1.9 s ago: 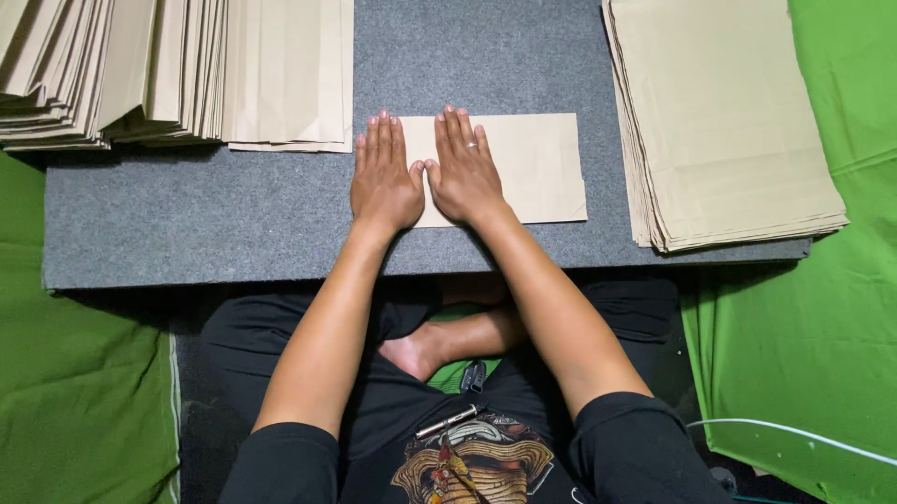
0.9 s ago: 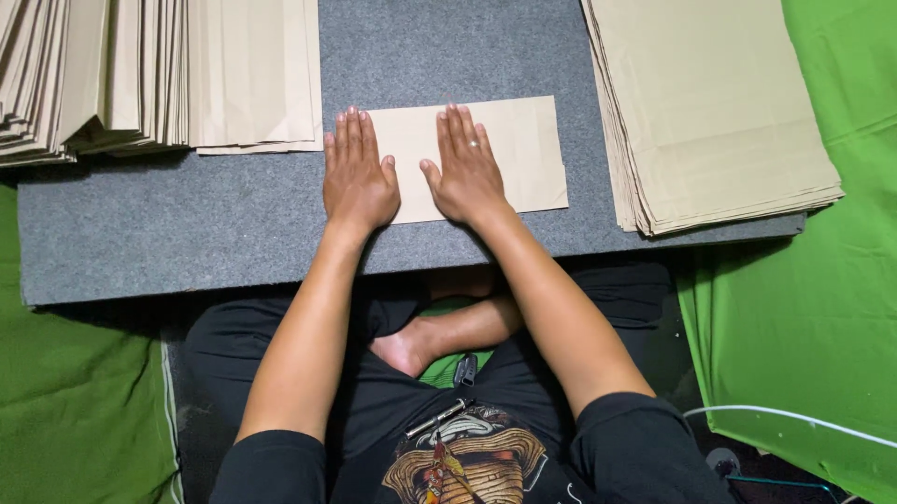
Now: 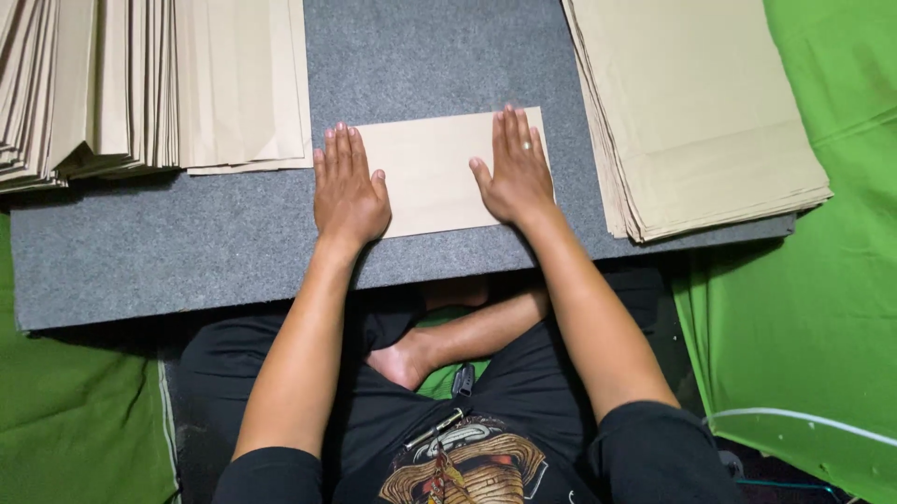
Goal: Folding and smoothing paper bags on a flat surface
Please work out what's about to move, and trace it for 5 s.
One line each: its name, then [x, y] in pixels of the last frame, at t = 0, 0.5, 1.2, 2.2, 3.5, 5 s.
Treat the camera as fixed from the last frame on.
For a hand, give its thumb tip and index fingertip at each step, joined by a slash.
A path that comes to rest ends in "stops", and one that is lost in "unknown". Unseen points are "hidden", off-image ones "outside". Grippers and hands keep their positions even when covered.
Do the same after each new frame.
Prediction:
left hand: [382, 173]/[354, 133] [376, 177]/[354, 134] [499, 184]/[480, 144] [389, 179]/[359, 140] [460, 173]/[434, 132] [498, 173]/[476, 125]
right hand: [470, 160]/[499, 119] [506, 161]/[528, 121] [511, 168]/[529, 125] [460, 197]/[477, 153] [486, 159]/[509, 117] [513, 156]/[535, 113]

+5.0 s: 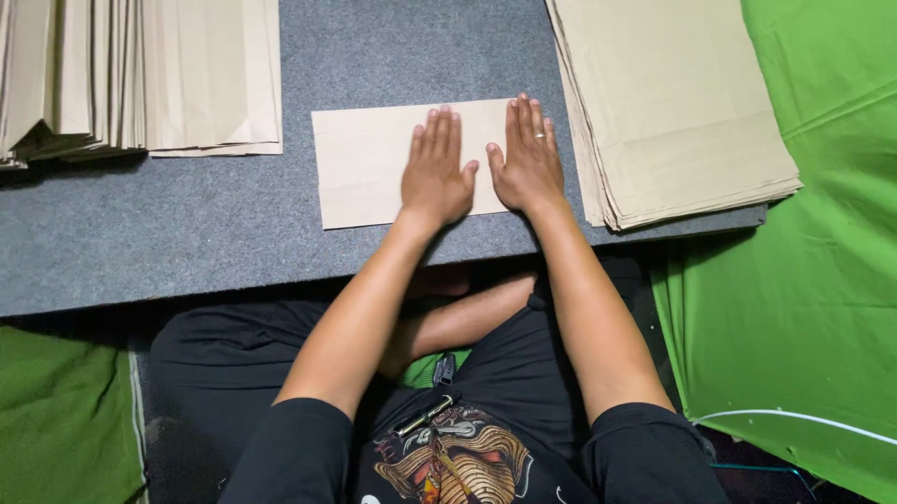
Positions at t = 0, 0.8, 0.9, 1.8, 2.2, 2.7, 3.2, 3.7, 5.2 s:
left hand: [477, 162]/[455, 113] [360, 164]/[330, 123] [360, 164]/[330, 123] [438, 161]/[403, 114] [380, 163]/[334, 120] [370, 164]/[336, 123] [430, 158]/[399, 122] [384, 163]/[346, 123] [377, 161]/[346, 121]
right hand: [491, 145]/[514, 103] [365, 180]/[372, 130] [387, 170]/[399, 123] [488, 150]/[508, 105] [473, 152]/[498, 106] [406, 168]/[425, 120] [478, 153]/[507, 109] [479, 151]/[508, 111] [480, 170]/[520, 128]

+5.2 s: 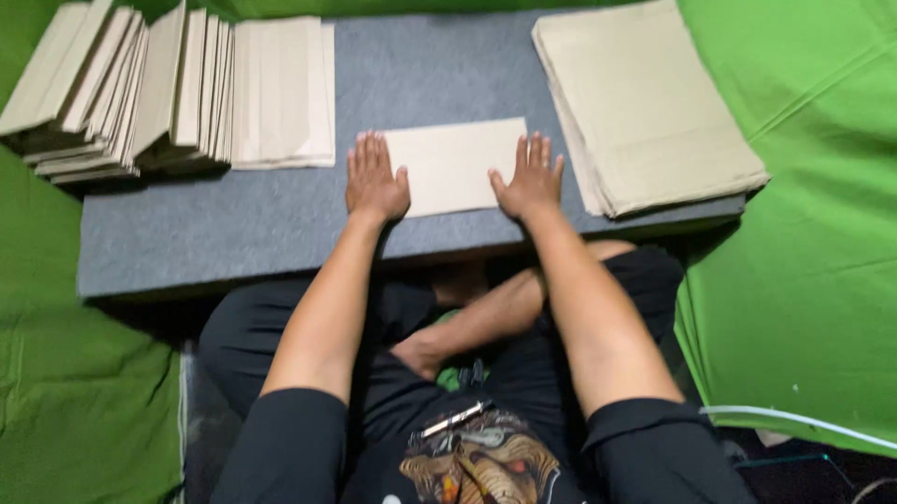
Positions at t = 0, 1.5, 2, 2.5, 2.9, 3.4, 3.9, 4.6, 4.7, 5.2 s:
left hand: [406, 168]/[381, 140] [400, 170]/[375, 142] [475, 167]/[456, 139] [400, 166]/[370, 139] [391, 170]/[366, 142] [396, 173]/[367, 143] [485, 168]/[458, 136] [406, 164]/[372, 135] stops
right hand: [492, 173]/[523, 140] [420, 170]/[434, 134] [481, 159]/[495, 126] [481, 161]/[496, 129] [392, 190]/[390, 154] [470, 160]/[490, 125] [480, 157]/[498, 123] [406, 186]/[413, 148] [402, 186]/[397, 149] [480, 156]/[503, 123]

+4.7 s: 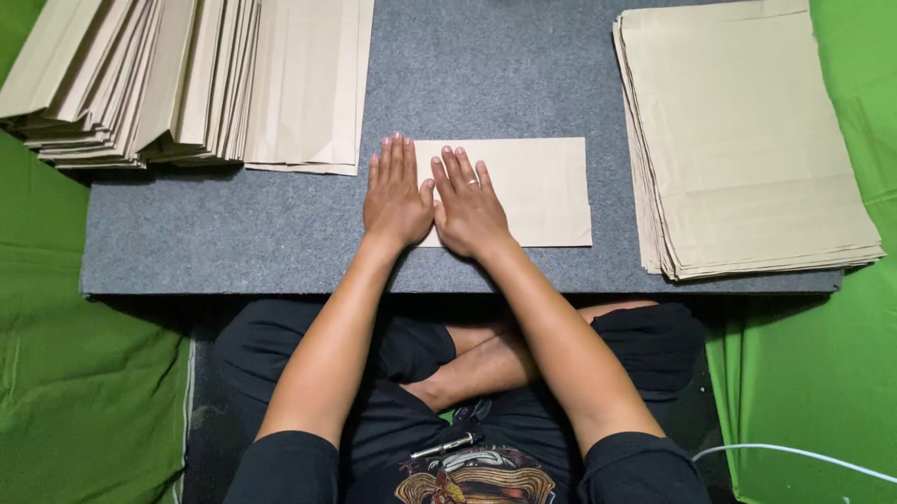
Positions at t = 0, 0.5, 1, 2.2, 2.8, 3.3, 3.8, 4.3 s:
left hand: [433, 182]/[408, 143] [439, 182]/[407, 144] [522, 198]/[501, 150] [441, 185]/[415, 144] [484, 191]/[458, 148] [435, 184]/[406, 145] [432, 185]/[403, 147] [537, 199]/[521, 157]
right hand: [434, 206]/[434, 161] [529, 183]/[562, 144] [532, 182]/[563, 144] [531, 187]/[560, 146] [531, 186]/[560, 145] [436, 198]/[456, 155] [512, 182]/[548, 143] [529, 181]/[565, 143]

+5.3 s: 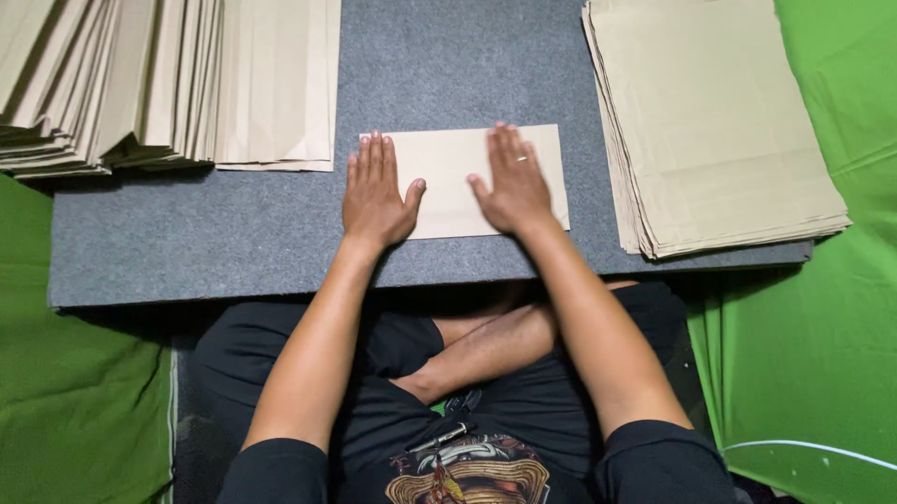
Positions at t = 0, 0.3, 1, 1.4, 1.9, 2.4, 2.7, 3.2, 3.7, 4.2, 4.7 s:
left hand: [424, 181]/[387, 142] [454, 180]/[413, 143] [435, 184]/[395, 139] [417, 180]/[393, 139] [426, 181]/[393, 142] [477, 191]/[441, 144] [416, 182]/[383, 138] stops
right hand: [467, 181]/[490, 135] [513, 170]/[541, 130] [510, 168]/[538, 132] [417, 189]/[430, 144] [516, 175]/[541, 132] [518, 175]/[541, 133] [516, 169]/[540, 126] [429, 186]/[447, 138] [471, 182]/[496, 133] [477, 184]/[502, 138] [418, 196]/[433, 147]

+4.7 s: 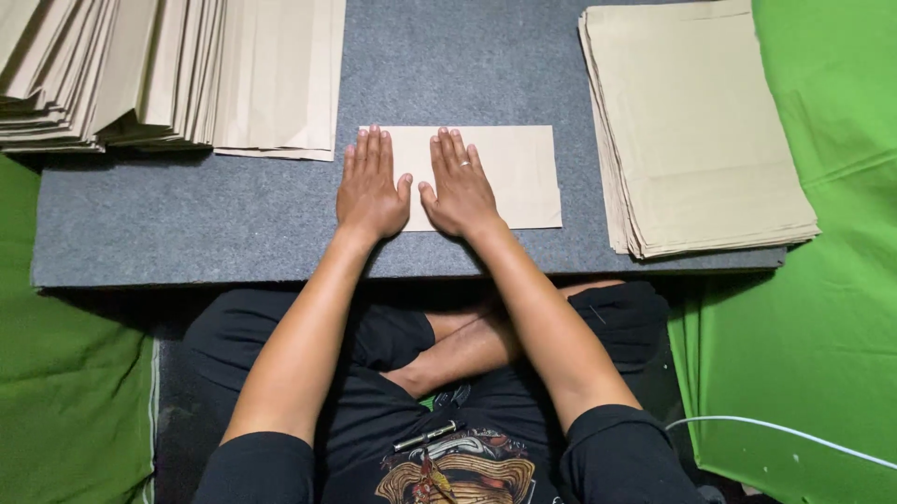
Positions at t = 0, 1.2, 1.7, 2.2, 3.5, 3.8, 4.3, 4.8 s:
left hand: [411, 175]/[386, 137] [446, 175]/[412, 135] [515, 185]/[502, 141] [420, 171]/[376, 132] [399, 175]/[374, 138] stops
right hand: [420, 189]/[435, 142] [514, 169]/[534, 131] [514, 169]/[533, 131] [509, 170]/[533, 132] [402, 189]/[405, 147] [454, 180]/[483, 140] [440, 181]/[466, 140] [450, 176]/[476, 133]

